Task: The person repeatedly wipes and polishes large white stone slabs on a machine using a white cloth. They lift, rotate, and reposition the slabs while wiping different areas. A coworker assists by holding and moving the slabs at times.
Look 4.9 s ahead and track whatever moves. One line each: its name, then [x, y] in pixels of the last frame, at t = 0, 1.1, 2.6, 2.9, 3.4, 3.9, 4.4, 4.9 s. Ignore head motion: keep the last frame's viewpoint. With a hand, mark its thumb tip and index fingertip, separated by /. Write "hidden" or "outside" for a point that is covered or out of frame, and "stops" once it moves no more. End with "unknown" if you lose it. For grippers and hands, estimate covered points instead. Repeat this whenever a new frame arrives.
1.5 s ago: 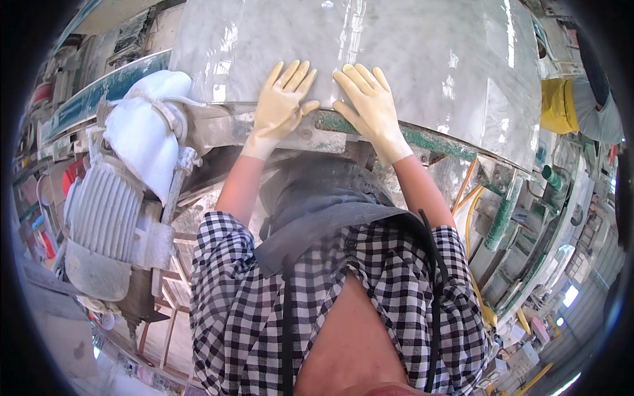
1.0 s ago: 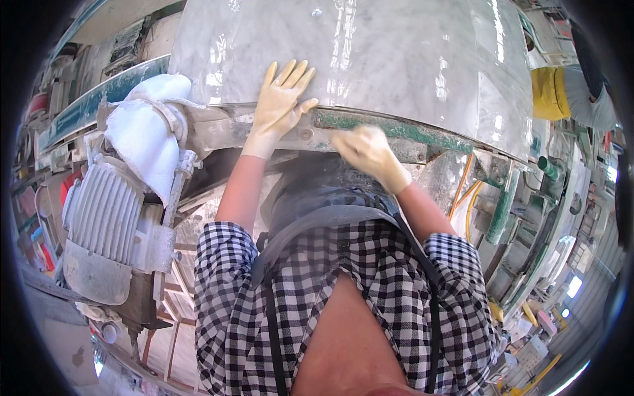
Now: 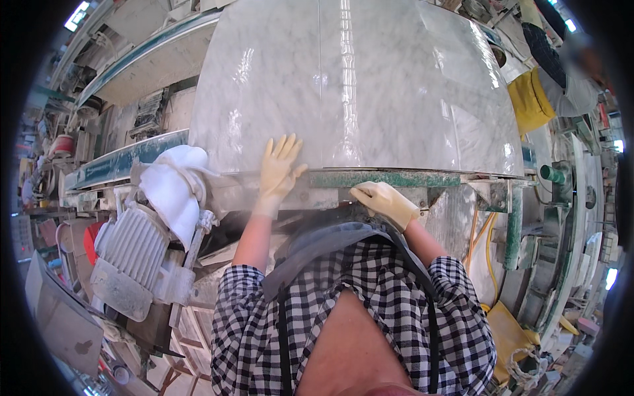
white marble slab: [475, 99] [475, 99] [475, 99] [475, 99] [475, 99] [482, 111] [459, 80] [460, 96]
left hand: [305, 165]/[299, 140] [343, 182]/[345, 178] [283, 126]/[275, 112] [275, 121]/[267, 108] [423, 151]/[420, 130] [446, 156]/[447, 133] [456, 169]/[453, 141] [457, 162]/[457, 136]
right hand: [354, 196]/[355, 193] [373, 165]/[373, 181] [397, 173]/[392, 177] [410, 201]/[406, 206] [466, 222]/[460, 225] [496, 151]/[492, 145] [484, 100]/[480, 104] [485, 97]/[481, 104]

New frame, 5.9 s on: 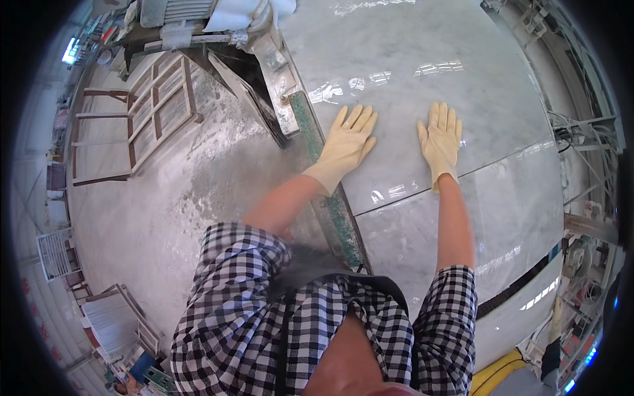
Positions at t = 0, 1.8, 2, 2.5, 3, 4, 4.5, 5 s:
white marble slab: [426, 109] [453, 133] [456, 124] [447, 141] [378, 130] [359, 74] stops
left hand: [373, 139]/[376, 113] [361, 41]/[369, 14] [347, 42]/[362, 13] [345, 41]/[363, 12] [364, 33]/[374, 14] [258, 158]/[265, 159] [212, 165]/[214, 164] [223, 162]/[228, 164]
right hand: [421, 123]/[436, 105] [489, 48]/[498, 51] [505, 39]/[512, 45] [508, 43]/[514, 49] [399, 51]/[416, 40] [296, 128]/[307, 122] [314, 254]/[316, 254] [306, 247]/[313, 246]

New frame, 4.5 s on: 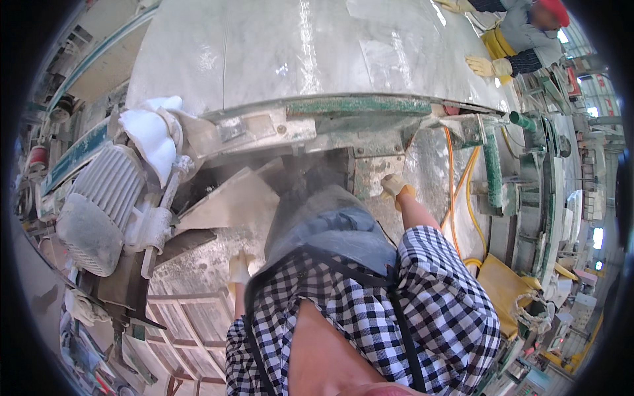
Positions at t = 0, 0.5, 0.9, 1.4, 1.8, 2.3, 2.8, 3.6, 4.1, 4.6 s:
left hand: [249, 250]/[246, 253] [267, 214]/[267, 216] [299, 247]/[295, 249] [312, 265]/[313, 267] [316, 293]/[315, 291] [307, 300]/[305, 300] [302, 251]/[293, 249] [313, 196]/[311, 194] [340, 64]/[335, 54] unknown
right hand: [380, 181]/[379, 182] [379, 170]/[378, 169] [412, 187]/[411, 188] [382, 165]/[379, 168] [379, 185]/[378, 187] [374, 215]/[372, 212] [405, 195]/[404, 193] [429, 265]/[428, 267] [459, 108]/[455, 99] [419, 61]/[428, 52]

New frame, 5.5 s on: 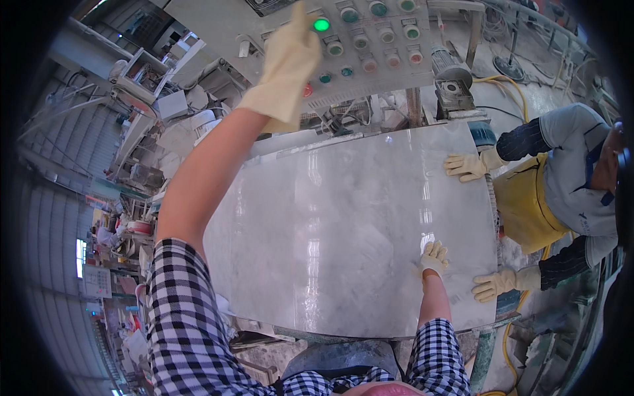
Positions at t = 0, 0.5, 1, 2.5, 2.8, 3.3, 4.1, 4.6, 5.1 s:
left hand: [289, 18]/outside [276, 12]/outside [262, 15]/outside outside outside outside outside [243, 2]/outside outside
right hand: [421, 263]/[430, 243] [416, 271]/[429, 247] [408, 268]/[425, 249] [418, 254]/[426, 244] [418, 260]/[426, 250] [425, 264]/[430, 253] [393, 272]/[416, 248] unknown

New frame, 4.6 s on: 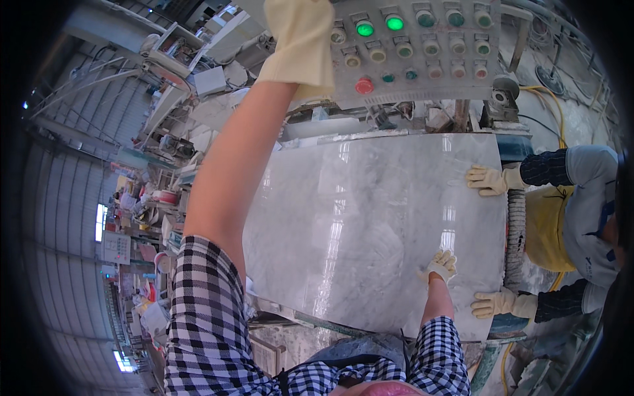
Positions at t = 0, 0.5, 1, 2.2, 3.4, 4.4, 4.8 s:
left hand: outside outside outside outside [335, 338]/[340, 333] [308, 391]/[309, 389] [301, 374]/[303, 369]

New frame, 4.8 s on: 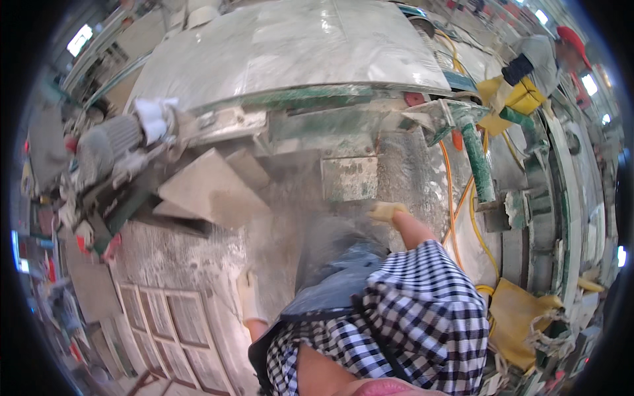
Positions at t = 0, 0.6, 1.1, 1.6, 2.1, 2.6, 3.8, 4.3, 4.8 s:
white marble slab: [386, 45] [386, 45] [386, 45] [386, 45] [386, 45] [386, 45] [368, 55] [364, 64] [362, 61]
left hand: [250, 275]/[249, 268] [229, 264]/[230, 261] [212, 320]/[212, 318] [215, 326]/[217, 324] [198, 297]/[202, 296] [212, 224]/[216, 222] [308, 80]/[301, 73] [309, 82]/[302, 76] [302, 83]/[295, 75]
right hand: [367, 216]/[371, 214] [339, 201]/[347, 200] [295, 231]/[292, 226] [266, 221]/[273, 219] [258, 225]/[265, 219] [387, 270]/[388, 273] [423, 48]/[420, 53] [405, 45]/[406, 52] [401, 34]/[400, 43]

